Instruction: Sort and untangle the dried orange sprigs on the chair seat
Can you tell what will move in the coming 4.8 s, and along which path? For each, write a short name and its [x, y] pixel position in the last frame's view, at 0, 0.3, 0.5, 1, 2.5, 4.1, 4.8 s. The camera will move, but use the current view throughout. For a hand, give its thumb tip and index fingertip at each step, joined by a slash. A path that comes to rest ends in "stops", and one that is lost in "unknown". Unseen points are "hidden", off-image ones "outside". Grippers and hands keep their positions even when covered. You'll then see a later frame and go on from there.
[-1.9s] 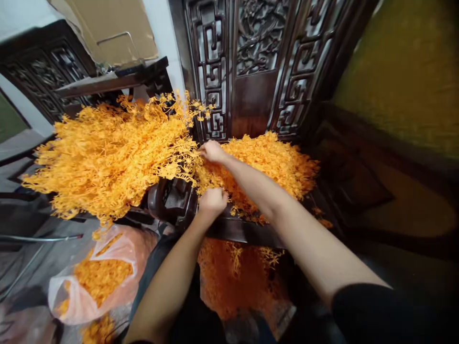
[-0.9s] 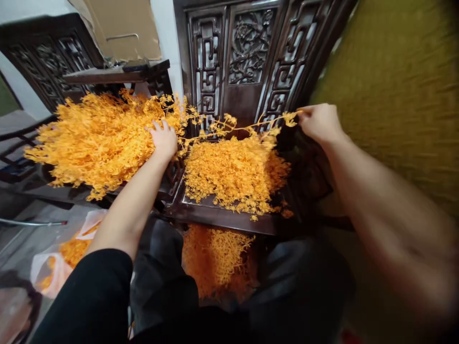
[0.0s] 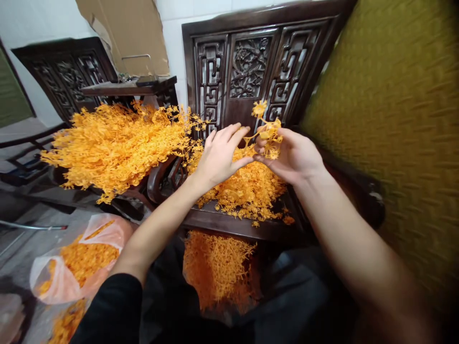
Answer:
long dried orange sprig: [260, 136] [248, 146] [250, 146] [223, 181] [231, 199] [236, 202] [227, 187]
left hand: [254, 158]/[250, 133] [238, 157]/[233, 163] [232, 157]/[228, 164] [220, 174]/[216, 173] [233, 188]/[224, 161] [222, 198]/[239, 176] [222, 188]/[219, 195]
right hand: [274, 122]/[251, 133] [267, 135]/[282, 111] [268, 156]/[277, 133] [231, 176]/[221, 174] [231, 169]/[227, 178] unknown

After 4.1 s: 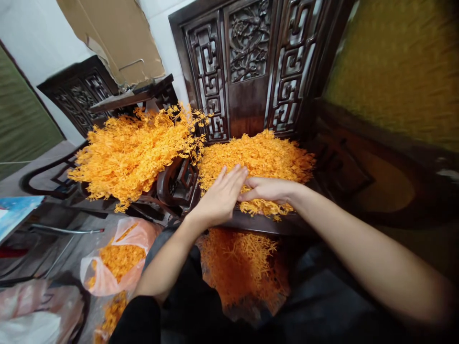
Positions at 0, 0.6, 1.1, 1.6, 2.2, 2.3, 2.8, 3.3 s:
long dried orange sprig: [247, 201] [237, 183] [253, 180] [246, 177] [240, 175] [247, 171] [251, 171] [237, 173]
left hand: [232, 197]/[247, 171] [232, 186]/[230, 193] [254, 184]/[249, 198] [244, 177]/[243, 189] [241, 180]/[237, 188] [245, 181]/[241, 190] [249, 181]/[243, 193] [236, 172]/[237, 183]

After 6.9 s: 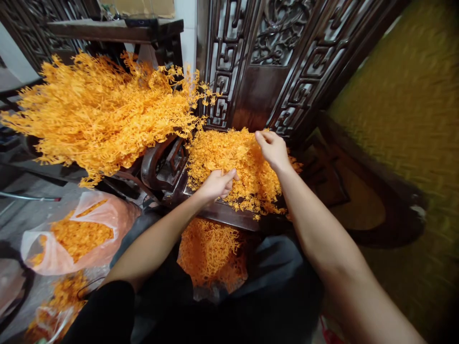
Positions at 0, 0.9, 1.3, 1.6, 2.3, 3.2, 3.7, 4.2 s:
long dried orange sprig: [238, 173] [231, 165] [239, 168] [231, 175] [234, 176] [230, 174] [215, 169] [227, 169]
left hand: [237, 169]/[237, 180] [224, 174]/[224, 183] [229, 177]/[228, 190] [223, 184]/[222, 193] [226, 176]/[227, 186] [224, 175]/[223, 181] [208, 170]/[210, 171] unknown
right hand: [256, 134]/[252, 138] [237, 170]/[232, 135] [244, 153]/[245, 157] [262, 143]/[268, 144] [276, 127]/[281, 134] [245, 147]/[241, 147] [288, 126]/[286, 135] [220, 160]/[236, 169]

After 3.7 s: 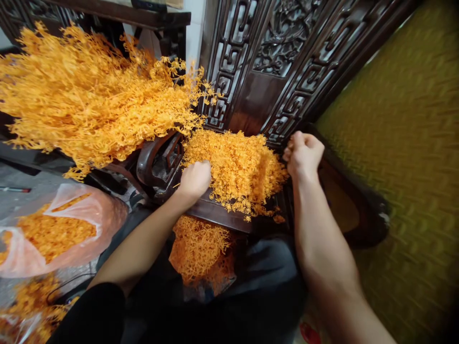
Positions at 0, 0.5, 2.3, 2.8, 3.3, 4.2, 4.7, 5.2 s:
long dried orange sprig: [213, 169] [226, 170] [232, 163] [233, 172] [222, 175] hidden hidden hidden
right hand: [285, 133]/[282, 142] [220, 160]/[234, 171] [267, 142]/[261, 139] [267, 136]/[270, 148] [246, 137]/[257, 126] [208, 242]/[203, 242] unknown

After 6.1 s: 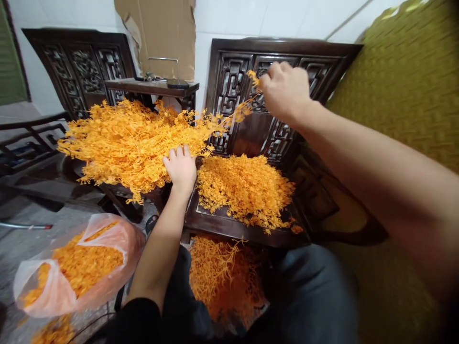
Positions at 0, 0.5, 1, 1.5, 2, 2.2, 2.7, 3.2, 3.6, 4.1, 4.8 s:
branched dried orange sprig: [231, 114] [379, 68] [340, 133] [269, 186] [261, 191] [264, 191] [265, 194] [270, 201] [269, 200] [286, 217] [256, 208]
left hand: [194, 156]/[187, 146] [219, 161]/[214, 136] [277, 179]/[278, 168] [267, 181]/[263, 178] [264, 173]/[257, 182] [266, 174]/[268, 178] [279, 190]/[275, 182] [278, 191]/[278, 190] [258, 163]/[251, 170] [267, 207]/[287, 188] [250, 199]/[250, 172]
right hand: [270, 81]/[271, 82] [426, 7]/outside [349, 133]/[359, 108] [274, 185]/[268, 168] [276, 176]/[273, 188] [267, 179]/[261, 175] [260, 193]/[253, 186] [259, 202]/[253, 190] [260, 202]/[262, 205] [270, 211]/[272, 217] [265, 203]/[254, 199]

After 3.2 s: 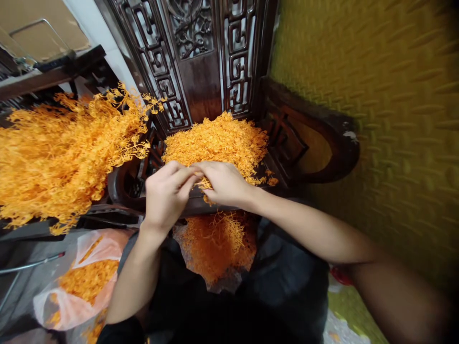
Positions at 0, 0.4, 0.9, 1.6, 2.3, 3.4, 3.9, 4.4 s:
branched dried orange sprig: [203, 182] [200, 181] [222, 193] [198, 191] [195, 188] [198, 176] [199, 171] [184, 193]
left hand: [196, 173]/[199, 170] [167, 146]/[172, 154] [201, 190]/[214, 161] [193, 182]/[188, 150] [190, 167]/[193, 151] unknown
right hand: [199, 184]/[191, 173] [190, 188]/[198, 188] [203, 194]/[215, 196] [202, 184]/[190, 184] [204, 191]/[204, 192] [222, 155]/[218, 154] [206, 139]/[202, 126] unknown

